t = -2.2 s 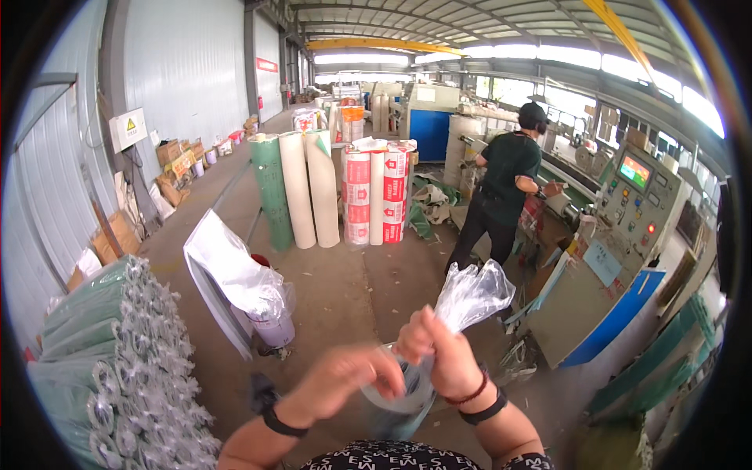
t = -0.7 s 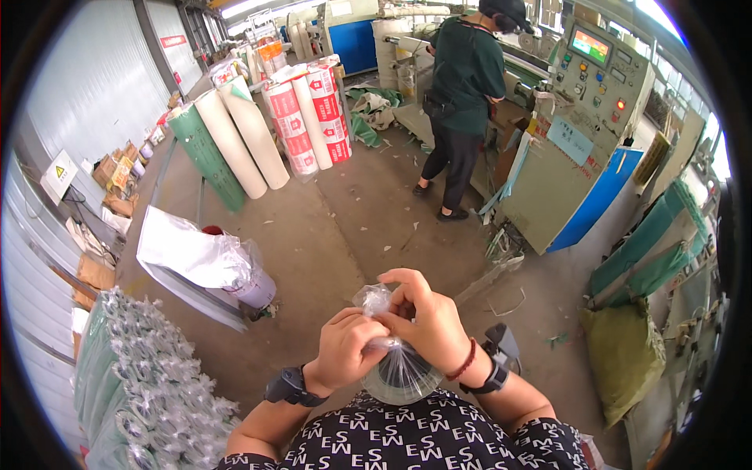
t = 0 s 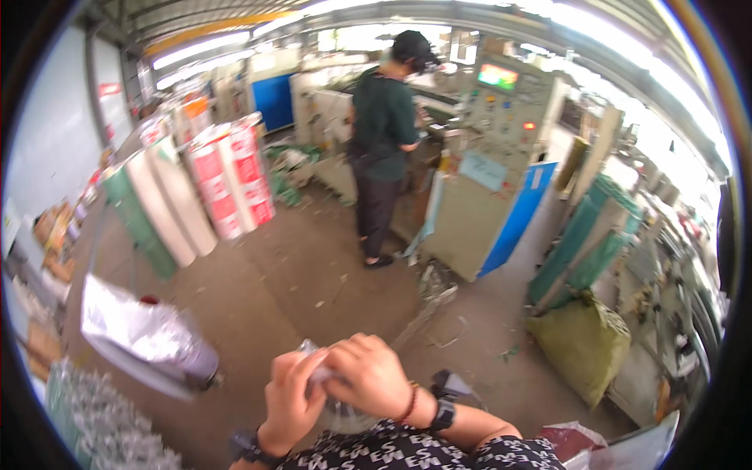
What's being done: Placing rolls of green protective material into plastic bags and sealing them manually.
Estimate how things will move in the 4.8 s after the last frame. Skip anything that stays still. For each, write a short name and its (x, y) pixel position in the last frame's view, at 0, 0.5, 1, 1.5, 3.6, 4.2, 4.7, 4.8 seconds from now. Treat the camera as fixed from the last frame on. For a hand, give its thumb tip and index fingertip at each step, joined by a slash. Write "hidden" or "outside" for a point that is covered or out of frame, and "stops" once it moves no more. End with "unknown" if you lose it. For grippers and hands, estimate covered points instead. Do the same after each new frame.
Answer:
green roll of protective material: (347, 417) (347, 417) (347, 417) (347, 417) (292, 415) hidden hidden hidden
clear plastic bag: (341, 405) (335, 405) (331, 411) (332, 411) (292, 414) hidden hidden hidden
left hand: (316, 382)/(320, 354) (314, 384)/(311, 354) (322, 384)/(314, 365) (324, 384)/(325, 359) (271, 443)/(279, 415) unknown
right hand: (332, 381)/(334, 363) (329, 384)/(325, 370) (343, 405)/(329, 387) (346, 399)/(328, 387) (321, 333)/(310, 324) (346, 466)/(324, 458) unknown

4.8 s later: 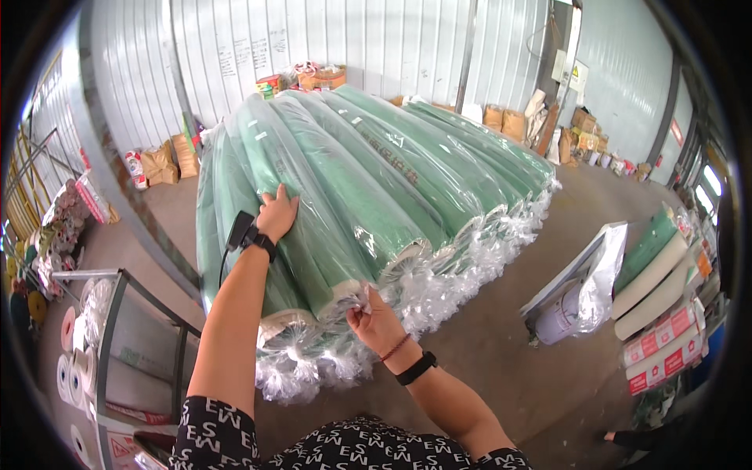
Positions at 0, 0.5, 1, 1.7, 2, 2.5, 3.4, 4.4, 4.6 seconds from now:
green roll of protective material: (303, 214) (296, 217) (480, 184) hidden hidden hidden hidden hidden hidden
clear plastic bag: (303, 214) (296, 217) (480, 184) hidden hidden hidden hidden hidden hidden
clear plastic bag: hidden hidden hidden (596, 272) (594, 273) (616, 266) (611, 353) (542, 452) outside
left hand: (302, 195)/(283, 181) (257, 202)/(250, 189) (557, 326)/(558, 324) (588, 310)/(590, 303) (588, 304)/(586, 303) (608, 273)/(608, 275) (581, 393)/(583, 392) (545, 413)/(545, 422) (564, 433)/(564, 437)
right hand: (373, 286)/(362, 291) (419, 343)/(399, 339) (549, 421)/(546, 420) (552, 425)/(547, 424) (556, 397)/(548, 398) (568, 399)/(564, 398) (578, 398)/(576, 398) outside outside

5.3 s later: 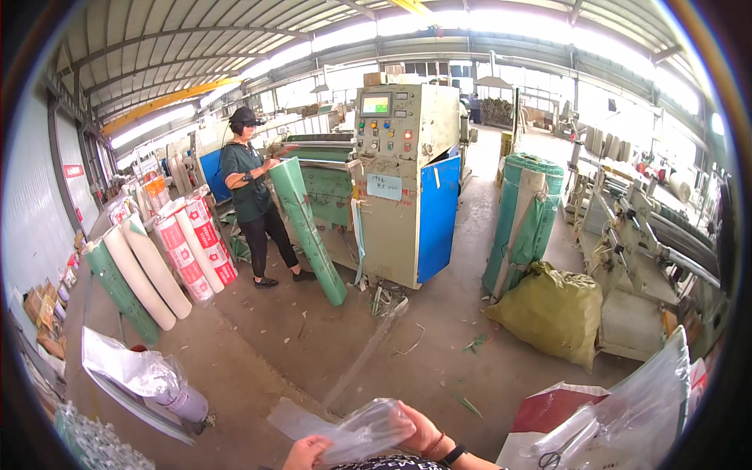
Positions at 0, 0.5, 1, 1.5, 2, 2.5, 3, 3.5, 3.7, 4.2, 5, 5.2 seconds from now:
clear plastic bag: (356, 430) (343, 387) (477, 344) (418, 325) (392, 310) (412, 339) (359, 298) (354, 313) (335, 308) (340, 336) (239, 373) (273, 346)
green roll of protective material: (308, 231) (308, 231) (290, 210) (316, 216) (355, 315) (360, 354) (350, 353) (350, 353) (350, 353) (350, 353) (230, 389) (264, 356)
left hand: (322, 443)/(323, 447) (278, 393)/(286, 395) (292, 216)/(289, 196) (321, 264)/(321, 249) (363, 348)/(362, 337) (341, 323)/(362, 338) (357, 298)/(350, 287) (342, 324)/(345, 327) (321, 324)/(323, 324) (309, 387)/(309, 375) (329, 417)/(326, 417) (334, 417)/(333, 420)
right hand: (401, 403)/(390, 412) (406, 378)/(395, 383) (613, 323)/(612, 317) (436, 343)/(432, 341) (397, 337)/(389, 333) (398, 356)/(390, 353) (386, 327)/(371, 331) (398, 328)/(386, 331) (384, 321)/(373, 326) (379, 374)/(372, 370) (358, 410)/(357, 412) (355, 400)/(357, 402)

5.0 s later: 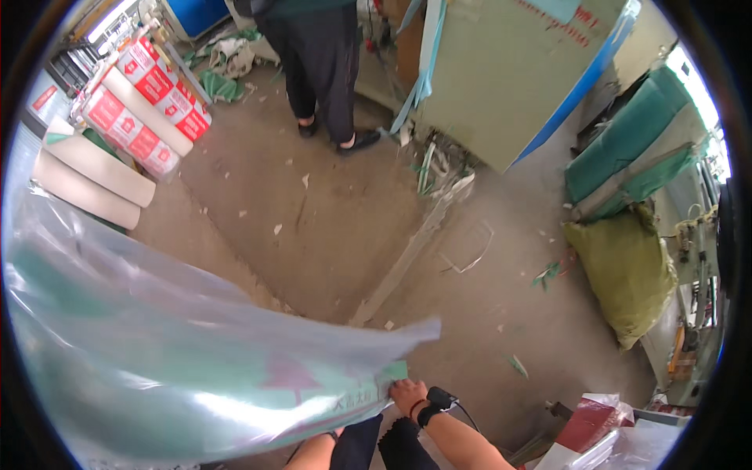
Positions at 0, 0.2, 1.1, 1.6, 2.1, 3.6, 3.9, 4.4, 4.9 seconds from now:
clear plastic bag: (206, 352) (254, 279) hidden hidden hidden hidden hidden hidden hidden
green roll of protective material: (200, 376) (243, 286) (375, 445) outside stops
right hand: (395, 399)/(393, 396) (392, 382)/(394, 381) unknown

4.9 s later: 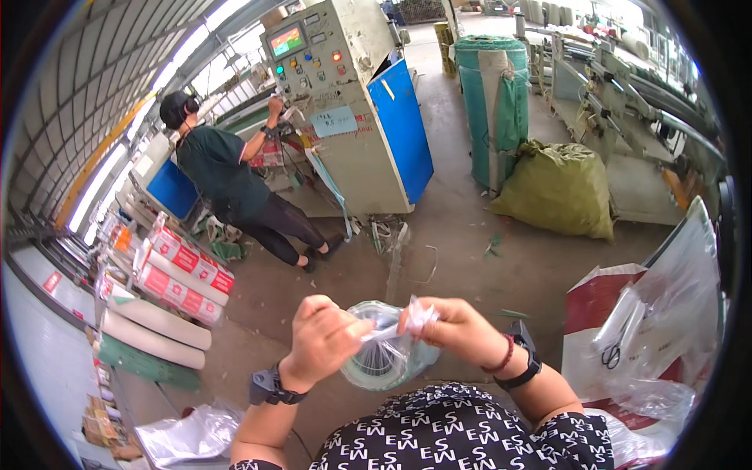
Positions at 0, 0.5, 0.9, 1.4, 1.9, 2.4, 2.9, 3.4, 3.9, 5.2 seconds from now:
clear plastic bag: (382, 335) (402, 340) (404, 335) (400, 365) (378, 372) (324, 379) (299, 375) (284, 384) (261, 389) hidden
green roll of protective material: (384, 352) (384, 352) (384, 352) (384, 352) (384, 352) (384, 352) (291, 401) (258, 414) (233, 416) hidden
left hand: (364, 335)/(371, 328) (396, 343)/(390, 317) (399, 337)/(397, 318) (378, 342)/(375, 325) (356, 350)/(353, 339) (316, 369)/(306, 358) (298, 381)/(292, 372) (329, 419)/(347, 404) (261, 436)/(249, 411) unknown
right hand: (408, 333)/(397, 328) (402, 332)/(409, 309) (412, 333)/(413, 320) (405, 352)/(389, 338) (379, 362)/(368, 352) (319, 386)/(319, 365) (299, 401)/(310, 376) (212, 399)/(214, 391) unknown

